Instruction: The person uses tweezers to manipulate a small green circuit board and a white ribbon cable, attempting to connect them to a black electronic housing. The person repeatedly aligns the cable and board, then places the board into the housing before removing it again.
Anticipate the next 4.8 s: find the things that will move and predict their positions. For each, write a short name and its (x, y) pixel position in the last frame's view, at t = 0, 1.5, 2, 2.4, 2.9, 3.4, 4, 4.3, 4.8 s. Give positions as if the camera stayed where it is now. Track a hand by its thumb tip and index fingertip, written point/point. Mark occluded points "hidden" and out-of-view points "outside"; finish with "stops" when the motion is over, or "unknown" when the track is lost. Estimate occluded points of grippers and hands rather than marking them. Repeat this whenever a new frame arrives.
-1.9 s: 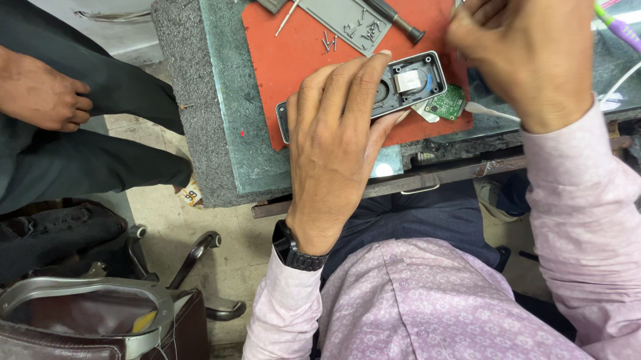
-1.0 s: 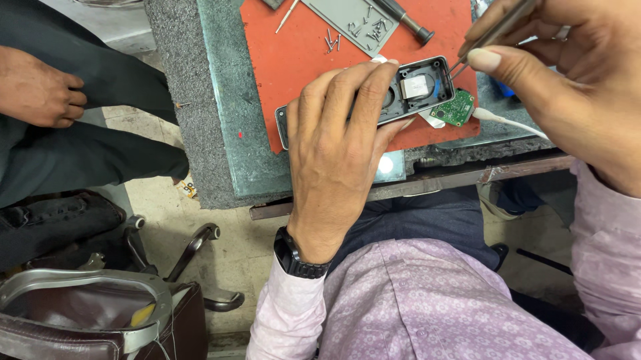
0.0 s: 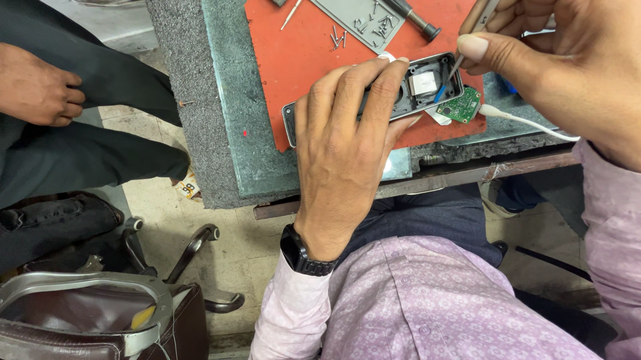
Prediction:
metal tweezers: (475, 33) (500, 23) (510, 75) (514, 81) (505, 67) (482, 73) (487, 77) (488, 80) (492, 77)
small green circuit board: (461, 105) (461, 105) (461, 105) (473, 101) (466, 85) (451, 79) (454, 80) (457, 82) (462, 79)
white USB cable: (529, 123) (529, 123) (529, 123) (526, 112) (537, 92) (521, 75) (507, 72) (507, 73) (513, 70)
white ribbon cable: (424, 83) (424, 83) (424, 83) (424, 83) (427, 85) (428, 81) (431, 85) (436, 86) (438, 83)
small blue plastic strip: (440, 94) (476, 61) (476, 61) (476, 61) hidden hidden hidden hidden hidden
left hand: (407, 121)/(395, 68) (387, 151)/(381, 132) (386, 120)/(379, 79) (401, 112)/(395, 58) (409, 115)/(399, 55) (410, 115)/(398, 57) (423, 93)/(409, 34) (429, 88)/(413, 29) (433, 86)/(416, 29)
right hand: (465, 41)/(476, 15) (531, 11)/(528, 3) (474, 135)/(511, 65) (483, 127)/(506, 81) (487, 123)/(494, 54) (473, 110)/(464, 48) (471, 111)/(459, 49) (474, 114)/(463, 52) (480, 107)/(468, 47)

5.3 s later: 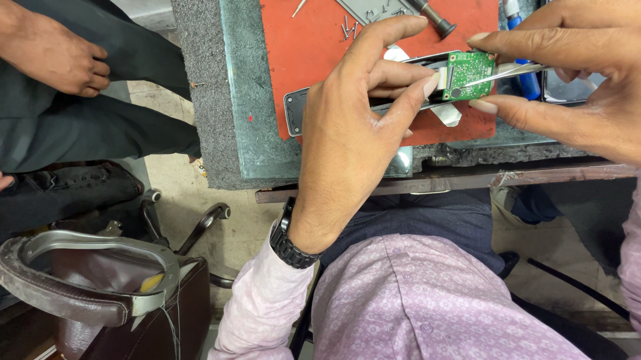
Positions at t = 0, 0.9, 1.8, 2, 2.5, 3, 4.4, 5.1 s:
metal tweezers: (501, 74) (502, 78) (504, 70) (499, 74) (499, 76) (500, 77) (490, 80) (480, 85)
small green circuit board: (470, 76) (464, 80) (467, 74) (465, 75) (466, 76) (466, 77) (457, 76) (452, 80)
white USB cable: (523, 68) (536, 88) (540, 80) (540, 81) (539, 81) (541, 82) (529, 83) (527, 88)
left hand: (433, 78)/(420, 17) (434, 79)/(420, 22) (429, 85)/(416, 35) (433, 80)/(424, 44) (433, 81)/(435, 51) (435, 82)/(436, 54) (428, 81)/(433, 58) (433, 71)/(426, 61)
right hand: (486, 107)/(478, 45) (479, 119)/(475, 51) (479, 111)/(480, 48) (477, 111)/(476, 47) (481, 112)/(477, 49) (481, 113)/(477, 49) (474, 112)/(471, 44) (468, 110)/(468, 48)

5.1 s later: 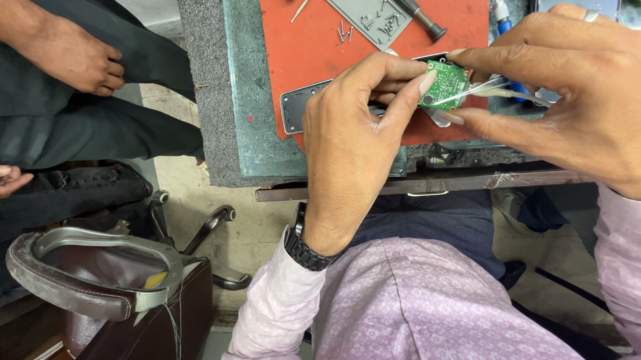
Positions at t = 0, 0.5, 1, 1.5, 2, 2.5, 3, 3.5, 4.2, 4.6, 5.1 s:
metal tweezers: (473, 91) (470, 93) (470, 84) (465, 77) (465, 16) (532, 42) (633, 81) outside hidden hidden (457, 74)
small green circuit board: (444, 86) (442, 86) (446, 78) (442, 78) (436, 72) (417, 54) (428, 71) (490, 128) (310, 126) (337, 113) (362, 71)
white USB cable: (515, 94) (516, 94) (518, 93) (512, 94) (513, 41) (426, 14) (607, 46) outside (630, 66) (547, 121) outside
white ribbon cable: hidden hidden hidden hidden hidden (436, 92) (436, 92) (436, 92) (436, 92) (436, 92) (420, 91)
left hand: (426, 78)/(419, 68) (426, 77)/(414, 68) (408, 110)/(416, 75) (424, 110)/(421, 74) (423, 92)/(417, 76) (414, 77)/(401, 68) (411, 88)/(409, 64) (462, 148)/(472, 120) (318, 139)/(305, 111) (335, 126)/(336, 107) (412, 108)/(377, 75)
right hand: (462, 116)/(460, 56) (463, 113)/(459, 55) (461, 114)/(465, 47) (449, 109)/(466, 51) (454, 101)/(473, 48) (572, 88)/(562, 81) (483, 90)/(507, 26) (552, 110)/(546, 82) (617, 97)/(589, 85) (579, 139)/(543, 150) (442, 90)/(430, 61)

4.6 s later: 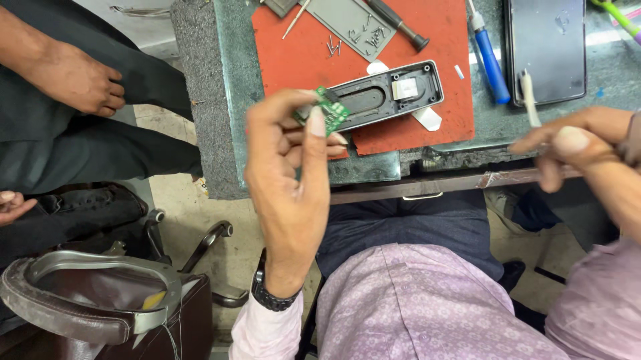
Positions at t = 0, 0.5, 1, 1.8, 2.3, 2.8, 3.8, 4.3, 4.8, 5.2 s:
metal tweezers: hidden (440, 67) (490, 63) (422, 68) (442, 42) (424, 43) (418, 33) (412, 38) (511, 64) (440, 130)
small green circuit board: (324, 110) (348, 68) (367, 64) (359, 69) (367, 68) (361, 60) (368, 57) (376, 58) (368, 60) (355, 70)
white USB cable: (533, 112) (638, 142) stops
white ribbon cable: (405, 89) (402, 85) (405, 82) (401, 84) (399, 86) (402, 80) (400, 82) (406, 81) (402, 81) (389, 84)
left hand: (323, 123)/(323, 104) (399, 103)/(363, 71) (399, 97)/(380, 80) (389, 96)/(375, 77) (414, 100)/(381, 80) (393, 87)/(378, 74) (390, 83)/(378, 79) (399, 80)/(384, 74) (392, 82)/(379, 83) (381, 90)/(369, 88)
right hand: (566, 128)/(532, 141) (427, 84)/(414, 56) (443, 83)/(437, 55) (415, 93)/(409, 50) (421, 84)/(415, 66) (412, 74)/(418, 67) (405, 75)/(411, 81) (408, 72)/(407, 82) (433, 74)/(441, 53) (393, 100)/(403, 75)

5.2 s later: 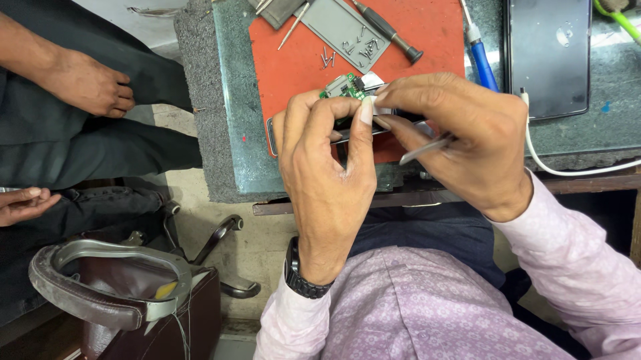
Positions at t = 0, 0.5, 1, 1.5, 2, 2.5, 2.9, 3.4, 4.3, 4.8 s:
metal tweezers: (426, 149) (423, 161) (424, 160) (422, 160) (421, 155) (417, 154) (441, 153) (404, 184) (386, 136) (379, 137)
small green circuit board: (344, 89) (347, 91) (342, 86) (349, 80) (345, 90) (285, 115) (253, 88) (263, 126) (281, 192) (311, 204)
black electronic housing: (347, 123) (357, 118) (362, 114) (364, 116) (360, 114) (337, 117) (331, 122) (310, 133) (296, 137) (291, 139)
white ribbon cable: (375, 104) (379, 100) (382, 98) (382, 99) (381, 97) (371, 102) (377, 104) (352, 152) (350, 162) (354, 168)
left hand: (369, 108)/(358, 106) (349, 101)/(334, 109) (344, 94)/(308, 37) (342, 97)/(342, 57) (343, 104)/(318, 47) (286, 117)/(269, 96) (247, 102)/(234, 80) (245, 30)/(252, 37) (326, 167)/(308, 149) (345, 176)/(339, 169)
right hand: (381, 118)/(388, 95) (381, 112)/(383, 93) (387, 110)/(385, 92) (387, 110)/(385, 93) (387, 106)/(384, 90) (375, 108)/(378, 95) (380, 115)/(384, 101) (350, 152)/(357, 140) (351, 153)/(355, 139) (356, 166)/(359, 152)

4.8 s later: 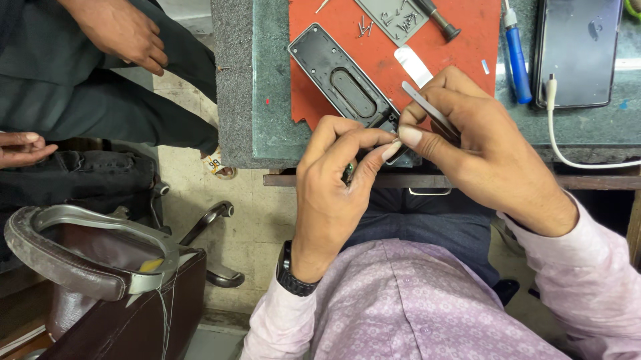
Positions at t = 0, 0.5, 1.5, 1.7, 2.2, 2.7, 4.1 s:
metal tweezers: (431, 110) (419, 102) (431, 105) (438, 109) (447, 115) (450, 116) (449, 120)
small green circuit board: (349, 173) (341, 173) (341, 175) (339, 171) (338, 161) (351, 183) (318, 154)
white ribbon cable: (399, 140) (385, 135) stops
left hand: (389, 147)/(385, 138) (379, 146)/(374, 144) (375, 151)/(380, 129) (376, 147)/(378, 123) (382, 146)/(377, 116) (382, 145)/(376, 116) (344, 142)/(326, 95)
right hand: (402, 138)/(404, 125) (391, 139)/(396, 124) (387, 135)/(391, 124) (389, 138)/(390, 118) (392, 142)/(391, 120) (393, 142)/(391, 120) (393, 142)/(394, 128)

